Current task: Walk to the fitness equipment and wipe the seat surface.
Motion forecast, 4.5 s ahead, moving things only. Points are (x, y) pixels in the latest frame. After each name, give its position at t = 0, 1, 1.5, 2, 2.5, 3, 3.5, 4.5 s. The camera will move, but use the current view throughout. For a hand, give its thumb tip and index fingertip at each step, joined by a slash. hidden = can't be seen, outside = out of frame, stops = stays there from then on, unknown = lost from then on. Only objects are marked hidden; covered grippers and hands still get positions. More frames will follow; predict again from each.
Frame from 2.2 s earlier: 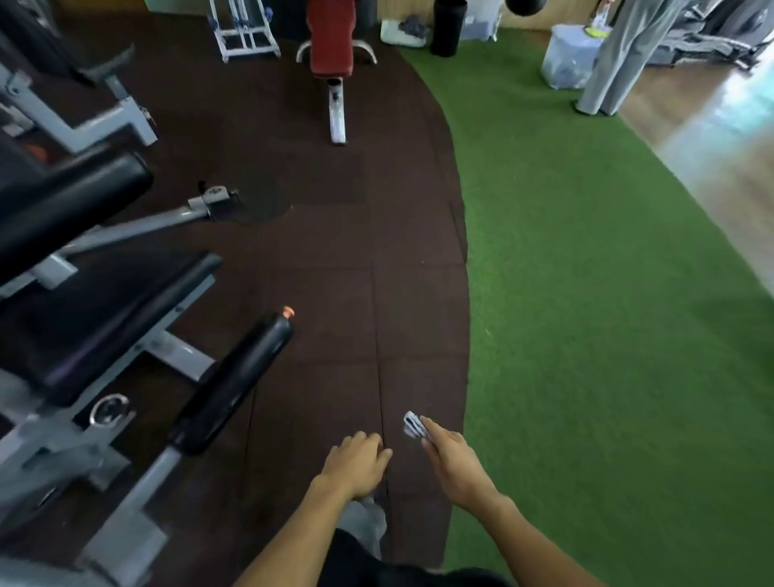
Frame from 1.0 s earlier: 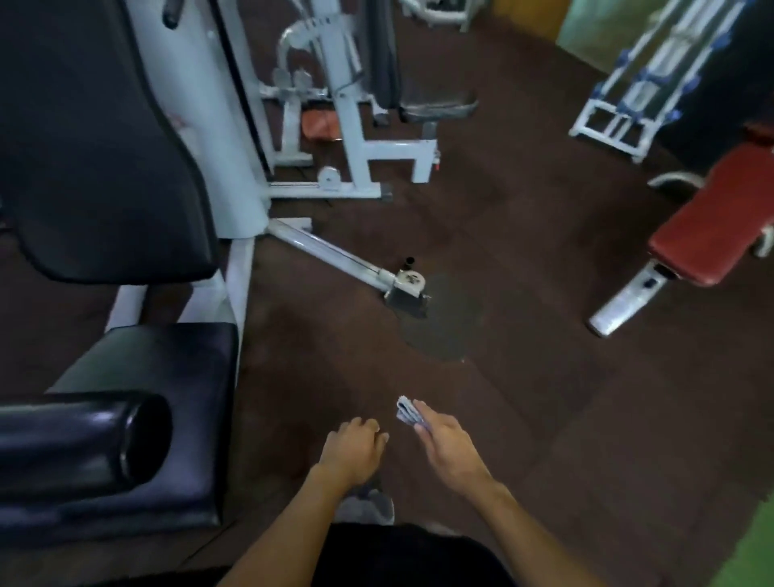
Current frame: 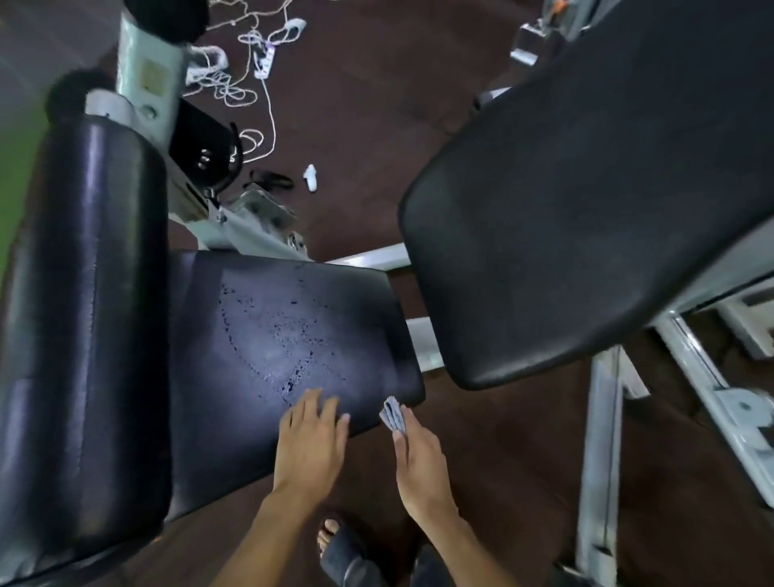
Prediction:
folded grey rag: (393, 416) (382, 293) (377, 280) (377, 292) (385, 358) (342, 343) (354, 363) (322, 302)
left hand: (343, 420)/(333, 425) (316, 346)/(302, 321) (315, 347)/(302, 320) (314, 346)/(302, 320) (314, 346)/(302, 321) (313, 344)/(302, 319) (327, 342)/(312, 318) (332, 288)/(316, 267)
right hand: (399, 431)/(399, 403) (375, 301)/(391, 286) (375, 288)/(383, 271) (375, 300)/(382, 282) (383, 367)/(390, 344) (336, 357)/(342, 331) (367, 315)/(370, 294) (366, 316)/(370, 294)

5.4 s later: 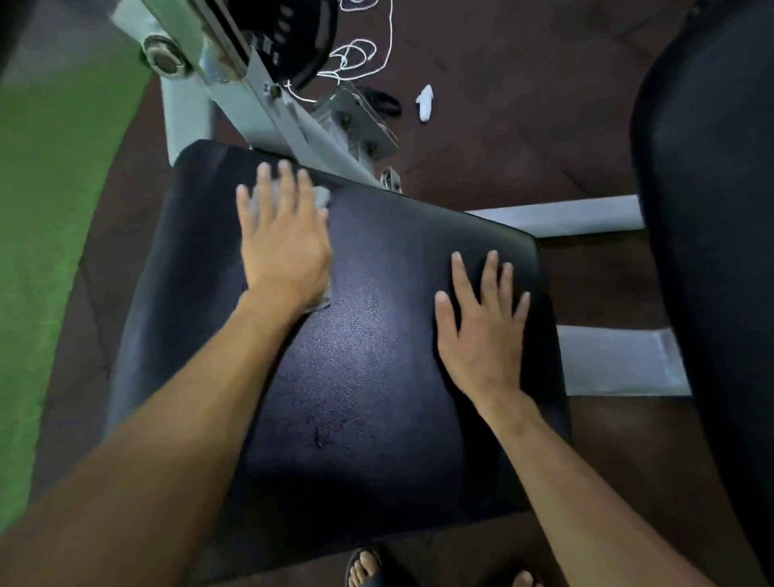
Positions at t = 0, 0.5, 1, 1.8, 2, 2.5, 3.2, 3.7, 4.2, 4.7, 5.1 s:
folded grey rag: (299, 246) (362, 227) (345, 322) (298, 336) (212, 391) (394, 449) (472, 403) (495, 380) (502, 430) (411, 380) (422, 368)
left hand: (313, 210)/(290, 174) (387, 189)/(384, 162) (404, 291)/(385, 245) (330, 282)/(315, 243) (232, 334)/(216, 293) (418, 400)/(409, 337) (318, 365)/(284, 313) stops
right hand: (444, 296)/(460, 256) (445, 295)/(463, 254) (444, 297)/(464, 255) (424, 332)/(446, 288) (426, 333)/(446, 288) (476, 370)/(489, 328) (472, 356)/(507, 322) (501, 332)/(520, 298) (504, 373)/(523, 334) (387, 346)/(393, 297) (397, 388)/(426, 333)

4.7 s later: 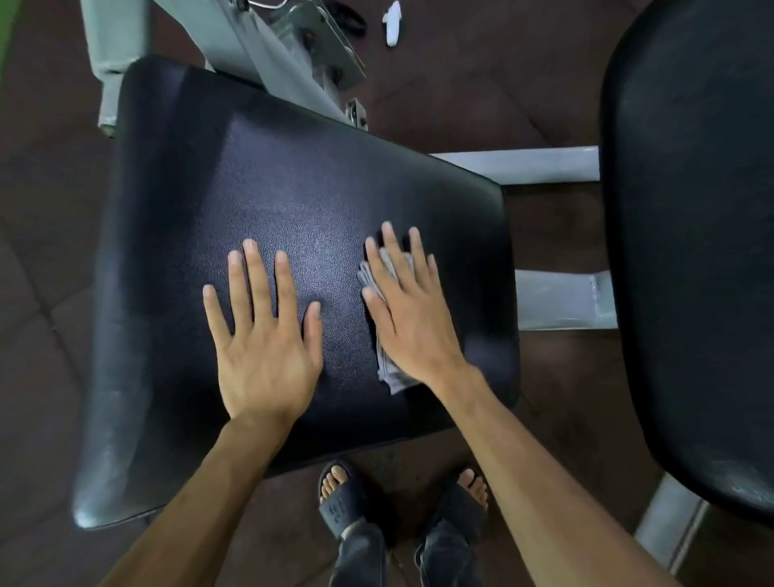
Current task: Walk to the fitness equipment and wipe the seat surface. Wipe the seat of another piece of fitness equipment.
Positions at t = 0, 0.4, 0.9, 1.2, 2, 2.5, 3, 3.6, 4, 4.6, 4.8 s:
folded grey rag: (393, 317) (402, 304) (425, 403) outside hidden hidden hidden hidden outside outside outside
left hand: (310, 304)/(270, 256) (310, 304)/(272, 256) (337, 454)/(318, 397) outside unknown
right hand: (370, 287)/(375, 241) (380, 324)/(406, 275) (427, 421)/(441, 365) outside unknown

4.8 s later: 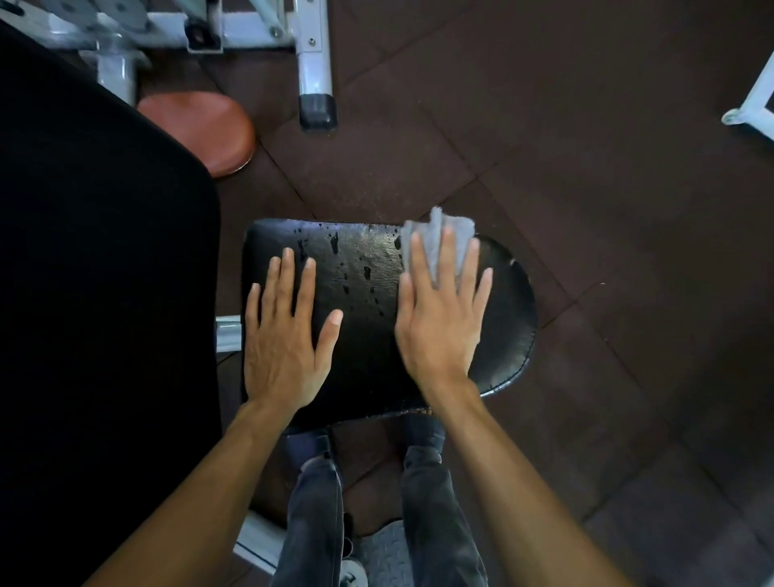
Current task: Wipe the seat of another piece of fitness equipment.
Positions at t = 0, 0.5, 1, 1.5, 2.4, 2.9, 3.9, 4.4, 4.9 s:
folded grey rag: (438, 257) (432, 235) (452, 250) (465, 276) (395, 347) (300, 304) (376, 290) (356, 349) (373, 335)
left hand: (332, 308)/(302, 264) (327, 307)/(302, 263) (321, 304)/(301, 263) (319, 304)/(301, 263) (408, 336)/(392, 283) (316, 288)/(301, 246) (409, 276)/(399, 233) (398, 333)/(375, 291) (317, 299)/(304, 260)
right hand: (413, 278)/(429, 237) (407, 248)/(420, 211) (432, 263)/(451, 225) (446, 293)/(461, 251) (442, 287)/(460, 244) (441, 287)/(464, 242) (441, 282)/(463, 238) (444, 285)/(464, 241) (376, 321)/(400, 270)

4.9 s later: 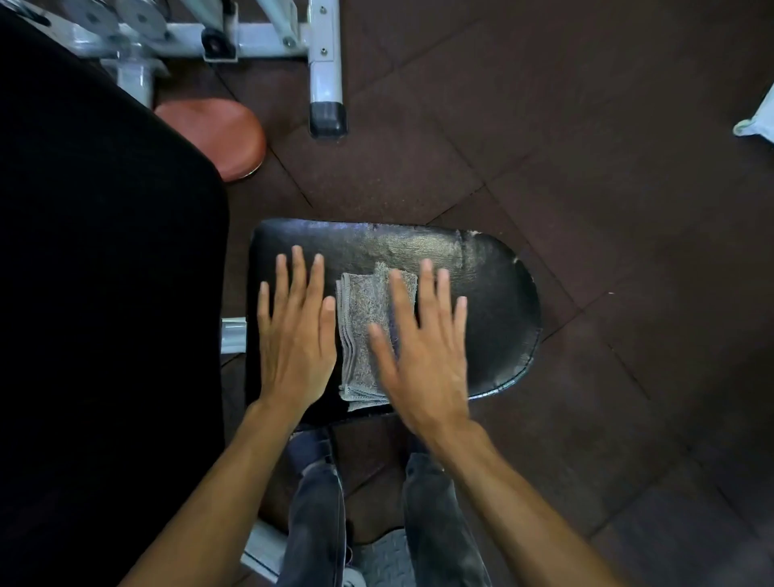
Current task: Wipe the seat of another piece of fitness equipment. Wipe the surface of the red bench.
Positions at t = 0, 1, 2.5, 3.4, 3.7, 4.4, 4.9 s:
folded grey rag: (375, 336) (451, 336) (559, 485) outside outside outside outside
left hand: (321, 300)/(309, 261) (332, 302)/(310, 262) (499, 441)/(476, 375) outside outside outside outside
right hand: (379, 322)/(403, 272) (439, 343)/(448, 289) (562, 458)/(580, 414) outside outside outside outside

